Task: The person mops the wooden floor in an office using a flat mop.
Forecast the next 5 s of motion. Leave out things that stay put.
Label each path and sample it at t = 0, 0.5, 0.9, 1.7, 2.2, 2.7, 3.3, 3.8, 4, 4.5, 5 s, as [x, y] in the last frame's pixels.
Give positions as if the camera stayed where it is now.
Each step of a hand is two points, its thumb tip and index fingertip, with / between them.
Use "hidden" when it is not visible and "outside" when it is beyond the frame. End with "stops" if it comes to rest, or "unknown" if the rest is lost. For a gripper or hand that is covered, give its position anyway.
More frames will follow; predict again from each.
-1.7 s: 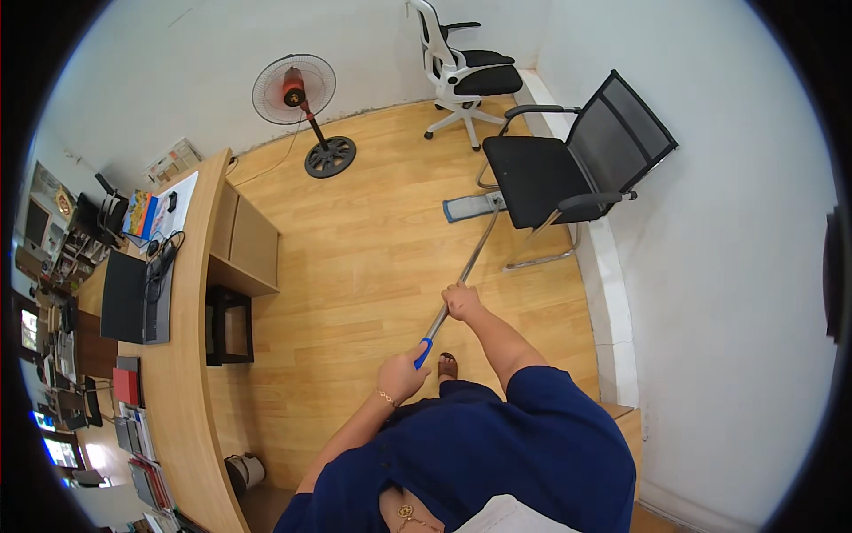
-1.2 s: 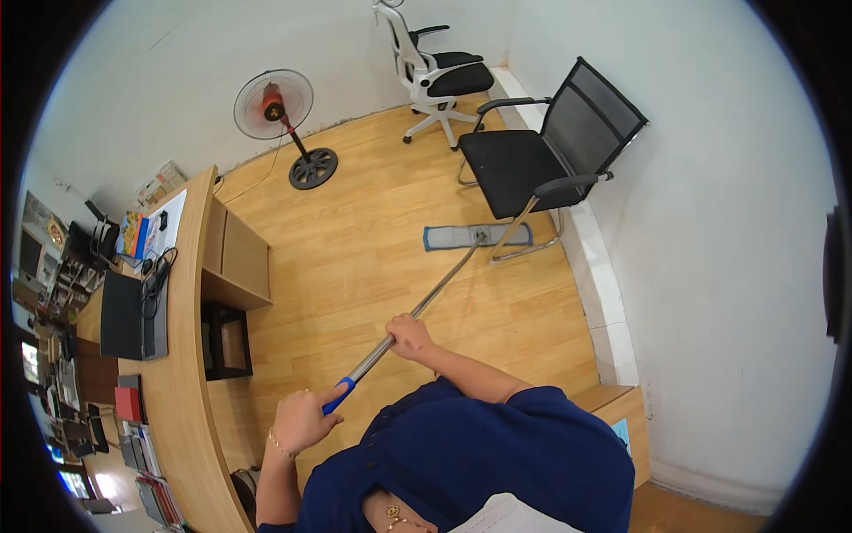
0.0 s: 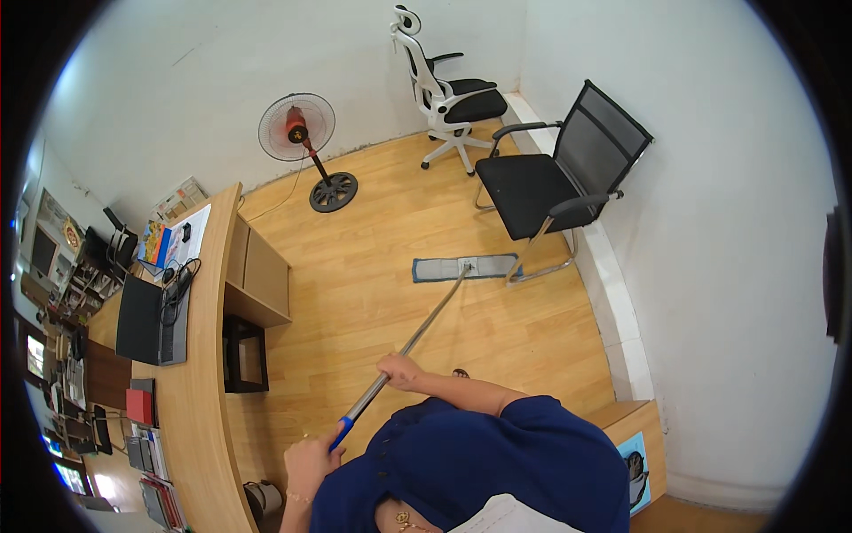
flat mop with blue grip: [429, 321] [454, 259] [427, 308] [375, 335] [398, 235] [407, 189] [417, 187] [439, 228] [453, 268] [429, 264] [382, 203]
left hand: [341, 451]/[338, 426] [417, 358]/[420, 338] [372, 438]/[370, 412] [340, 472]/[331, 454] [389, 321]/[387, 307] [426, 252]/[416, 238] [456, 263]/[458, 265] [483, 301]/[490, 296] [490, 338]/[511, 323] [480, 337]/[483, 330] [430, 263]/[437, 256]
right hand: [382, 380]/[385, 376] [432, 319]/[432, 306] [396, 382]/[397, 370] [363, 410]/[357, 398] [393, 310]/[390, 304] [447, 273]/[438, 280] [457, 244]/[446, 254] [514, 311]/[506, 307] [578, 387]/[576, 367] [545, 388]/[545, 377] [437, 268]/[438, 253]

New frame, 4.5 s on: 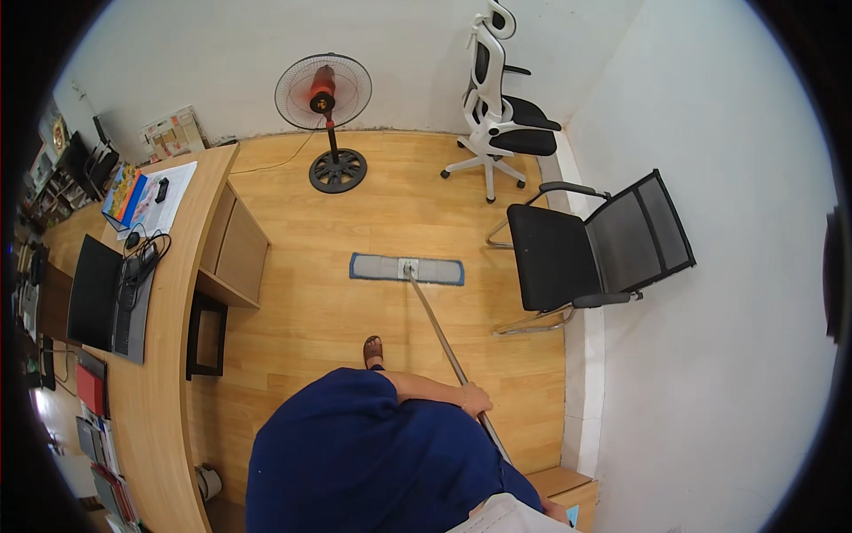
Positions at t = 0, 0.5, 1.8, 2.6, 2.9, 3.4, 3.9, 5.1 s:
flat mop with blue grip: [442, 337] [405, 244] [377, 277] [352, 274] [329, 254] [309, 213] [328, 164] [276, 132]
left hand: [474, 423]/[477, 414] [442, 333]/[451, 325] [418, 322]/[417, 318] [402, 308]/[402, 307] [381, 285]/[382, 286] [347, 238]/[348, 237] [380, 192]/[381, 191] [321, 161]/[318, 155]
right hand: [534, 504]/[534, 491] [453, 350]/[456, 330] [467, 385]/[466, 359] [464, 361]/[457, 337] [432, 328]/[427, 308] [383, 262]/[378, 247] [419, 180]/[414, 178] [331, 148]/[330, 150]

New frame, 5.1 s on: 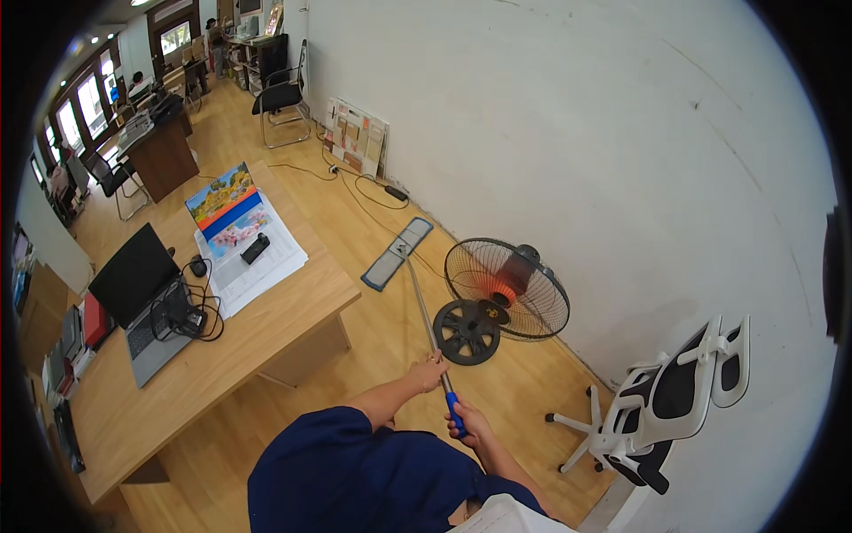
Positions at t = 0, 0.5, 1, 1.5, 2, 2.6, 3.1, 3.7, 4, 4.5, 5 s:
flat mop with blue grip: [422, 305] [439, 375] [422, 320] [393, 270] [405, 290] [401, 230] [392, 204] [363, 182] [372, 204] [379, 201] [348, 191]
left hand: [441, 382]/[445, 370] [468, 464]/[486, 449] [376, 355]/[372, 331] [421, 345]/[433, 315] [460, 364]/[468, 344] [363, 282]/[356, 286] [361, 270]/[353, 278] stops
right hand: [454, 404]/[455, 394] [517, 489]/[511, 479] [477, 392]/[470, 390] [442, 348]/[438, 345] [509, 382]/[499, 384] [441, 277]/[437, 278] [435, 245]/[432, 249] [389, 215]/[386, 222] [416, 245]/[413, 251] [449, 231]/[443, 236] [378, 226]/[376, 228]

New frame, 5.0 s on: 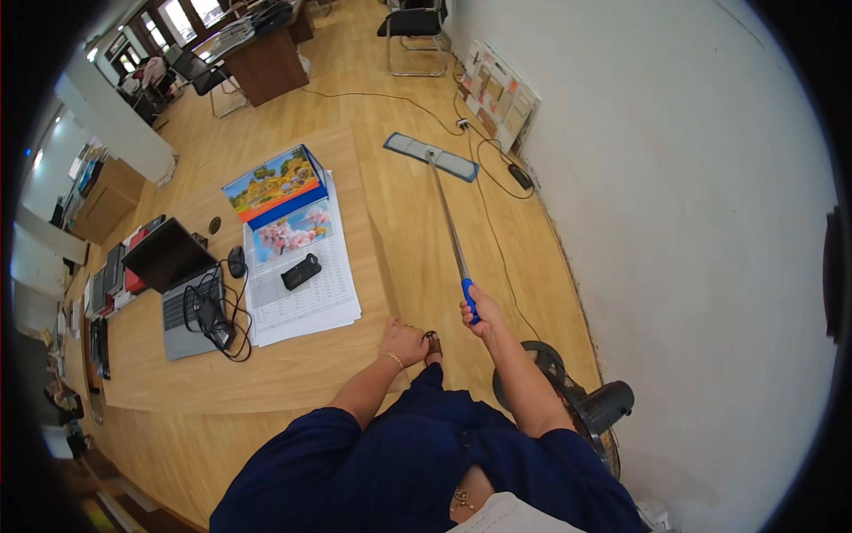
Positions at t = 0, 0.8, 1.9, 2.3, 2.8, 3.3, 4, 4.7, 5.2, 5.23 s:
flat mop with blue grip: [447, 216] [480, 385] [438, 502] outside outside [411, 526] [372, 521] [427, 478] outside outside
left hand: [425, 339]/[416, 343] [423, 335]/[419, 335] [449, 523]/[464, 505] outside outside outside outside outside/[392, 525] outside outside
right hand: [470, 285]/[468, 283] [534, 510]/[527, 490] outside outside outside outside [372, 506]/[356, 506] [416, 463]/[410, 466] [452, 503]/[445, 507] [453, 503]/[446, 508]

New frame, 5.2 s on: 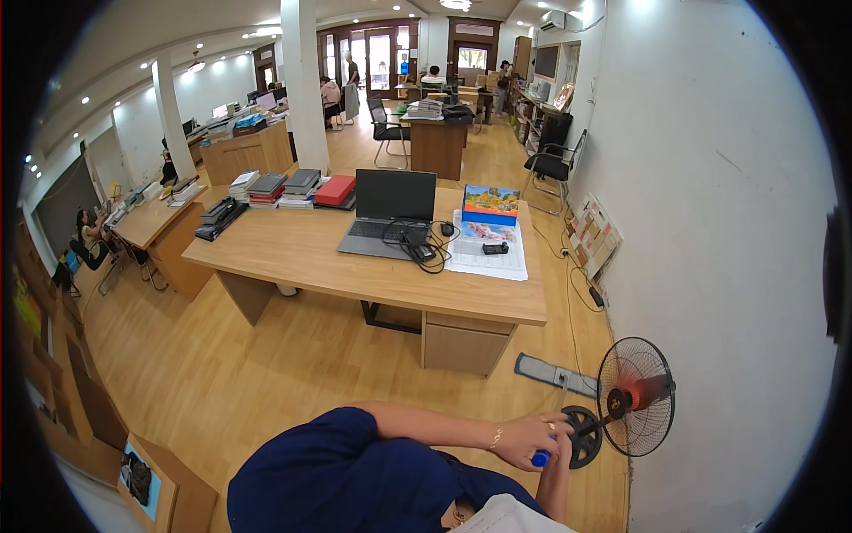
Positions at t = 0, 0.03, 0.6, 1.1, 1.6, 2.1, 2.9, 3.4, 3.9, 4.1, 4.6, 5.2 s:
flat mop with blue grip: [560, 400] [562, 401] [557, 407] [490, 403] [351, 403] [370, 390] [463, 457] [551, 475] [524, 478] [522, 489] [573, 518] [568, 513]
left hand: [545, 457]/[559, 449] [542, 463]/[553, 456] [587, 454]/[576, 450] [528, 444]/[508, 437] [224, 418]/[237, 386] [246, 352]/[264, 346] [292, 370]/[296, 372] [524, 453]/[534, 454] [471, 440]/[467, 438] [426, 433]/[426, 433] [516, 518]/[519, 520] [516, 498]/[516, 499]
right hand: [555, 417]/[546, 423] [555, 420]/[546, 427] [567, 421]/[556, 417] [494, 418]/[493, 410] [378, 418]/[386, 407] [397, 409]/[403, 413] [429, 444]/[429, 445] [539, 473]/[542, 472] [508, 462]/[510, 474] [497, 464]/[499, 475] [558, 503]/[558, 511] [547, 500]/[546, 500]

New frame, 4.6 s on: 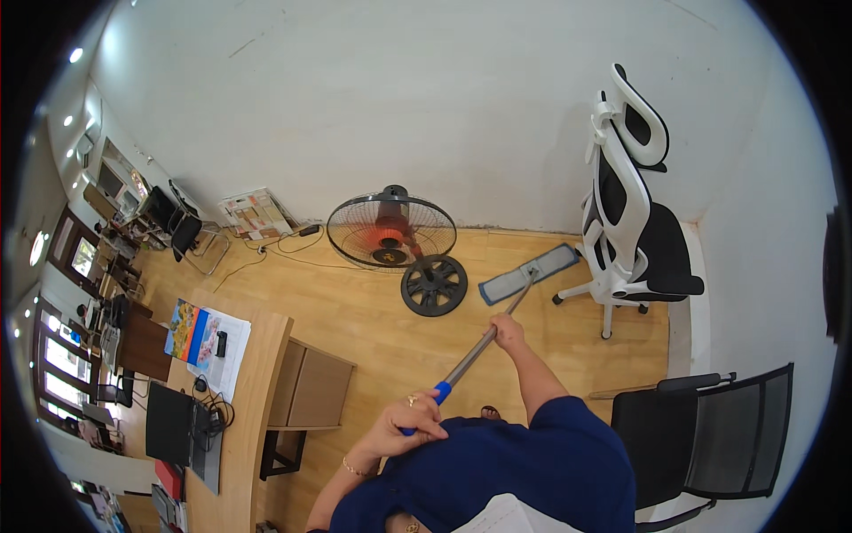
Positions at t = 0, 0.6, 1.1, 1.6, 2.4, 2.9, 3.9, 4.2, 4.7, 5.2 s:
flat mop with blue grip: [490, 334] [481, 342] [428, 445] [420, 516] [519, 506] [591, 472] [452, 490] [415, 522] outside outside
left hand: [438, 440]/[439, 439] [407, 444]/[406, 446] outside outside outside outside outside outside outside [488, 527]/[478, 522]
right hand: [483, 330]/[494, 329] [477, 342]/[476, 343] [433, 415]/[436, 414] [411, 488]/[417, 487] [492, 471]/[495, 470] [569, 436]/[577, 437] [463, 432]/[466, 430] [433, 462]/[435, 458] [410, 497]/[403, 487] outside

